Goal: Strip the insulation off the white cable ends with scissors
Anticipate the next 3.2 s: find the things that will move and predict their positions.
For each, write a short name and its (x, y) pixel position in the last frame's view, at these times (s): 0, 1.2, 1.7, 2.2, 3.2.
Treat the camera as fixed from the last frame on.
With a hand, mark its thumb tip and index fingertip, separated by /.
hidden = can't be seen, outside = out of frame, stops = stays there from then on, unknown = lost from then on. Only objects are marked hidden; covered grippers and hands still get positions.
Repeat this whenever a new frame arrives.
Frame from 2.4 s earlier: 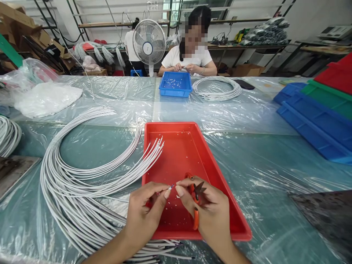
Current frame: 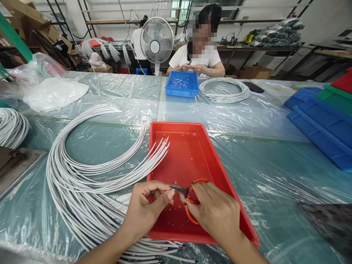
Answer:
orange-handled scissors: (190, 196) (222, 196) (219, 194) (215, 190) (196, 198)
white cable: (171, 191) (183, 234) hidden hidden hidden
left hand: (175, 190)/(176, 199) (182, 232)/(186, 240) unknown
right hand: (181, 190)/(192, 195) (200, 182)/(202, 190) (210, 182)/(210, 188) (210, 184)/(206, 187) (180, 187)/(183, 201)

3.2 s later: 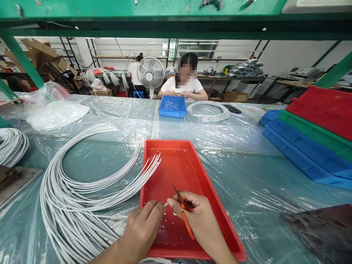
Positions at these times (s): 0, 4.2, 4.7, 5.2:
white cable: (166, 205) (141, 191) (140, 190) (142, 193)
left hand: (158, 212)/(165, 207) (152, 195)/(147, 207) (150, 192)/(149, 206) (153, 197)/(151, 210)

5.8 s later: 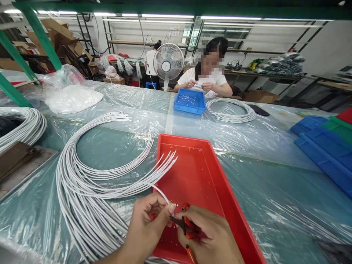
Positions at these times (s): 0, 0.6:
orange-handled scissors: (186, 229) (193, 222)
right hand: (186, 227)/(182, 235) (182, 225)/(183, 225)

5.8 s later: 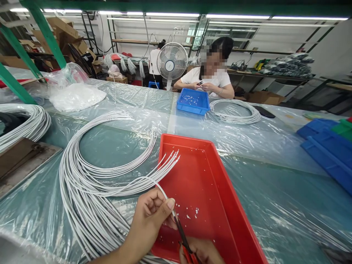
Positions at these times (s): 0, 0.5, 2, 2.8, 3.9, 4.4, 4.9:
orange-handled scissors: hidden hidden (178, 240) (205, 226) (187, 232) (203, 228) hidden
white cable: (162, 191) (163, 198) (166, 200) (167, 199) (168, 199) (168, 198) (175, 204)
left hand: (176, 198)/(172, 213) (176, 204)/(174, 216) (179, 207)/(177, 225) (180, 207)/(183, 224) (182, 209)/(178, 224) (181, 205)/(182, 219) (186, 208)/(190, 236)

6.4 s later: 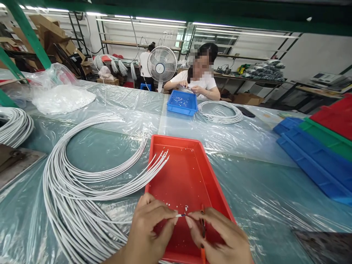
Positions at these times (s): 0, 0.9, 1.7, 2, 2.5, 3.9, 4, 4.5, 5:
orange-handled scissors: (203, 231) (206, 213) (195, 216) (193, 215) (191, 211) (185, 215) (188, 215) (192, 217) (192, 209)
white cable: (178, 216) (175, 198) (173, 203) stops
left hand: (172, 215)/(180, 217) (177, 201)/(180, 208) (169, 206)/(176, 204) (166, 206)/(175, 202) (169, 207)/(177, 204) (170, 204)/(175, 220) (169, 203)/(175, 218) (168, 206)/(174, 205) (170, 207)/(179, 202)
right hand: (193, 220)/(189, 221) (185, 201)/(182, 198) (171, 211)/(176, 203) (172, 210)/(175, 207) (173, 209)/(180, 211) (178, 207)/(179, 217) (179, 207)/(179, 214) (173, 207)/(170, 204) (174, 202)/(173, 204)

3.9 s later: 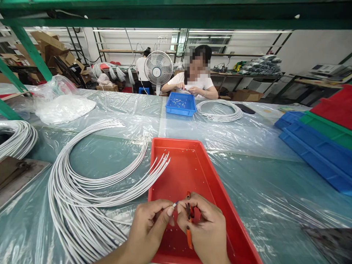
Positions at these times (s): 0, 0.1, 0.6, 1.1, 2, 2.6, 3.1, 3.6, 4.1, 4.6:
orange-handled scissors: (189, 218) (192, 218) (196, 220) (195, 212) (195, 210) (196, 215) (196, 212) (198, 210) (211, 221) (224, 219)
white cable: (173, 206) (172, 205) (173, 205) (174, 207) (173, 205) (174, 206) (173, 207) (173, 205) (180, 216) hidden
left hand: (173, 208)/(180, 224) (172, 207)/(179, 221) (171, 210)/(177, 208) (173, 210)/(182, 205) (174, 208)/(184, 209) (172, 210)/(182, 208) (173, 207)/(179, 218) (173, 208)/(179, 216) (170, 219)/(180, 214) unknown
right hand: (182, 211)/(183, 220) (183, 210)/(183, 217) (176, 210)/(173, 207) (177, 205)/(176, 208) (177, 204)/(175, 207) (176, 212)/(180, 216) (178, 205)/(184, 211) (182, 201)/(182, 203) (186, 211)/(184, 210) (202, 204)/(212, 220)

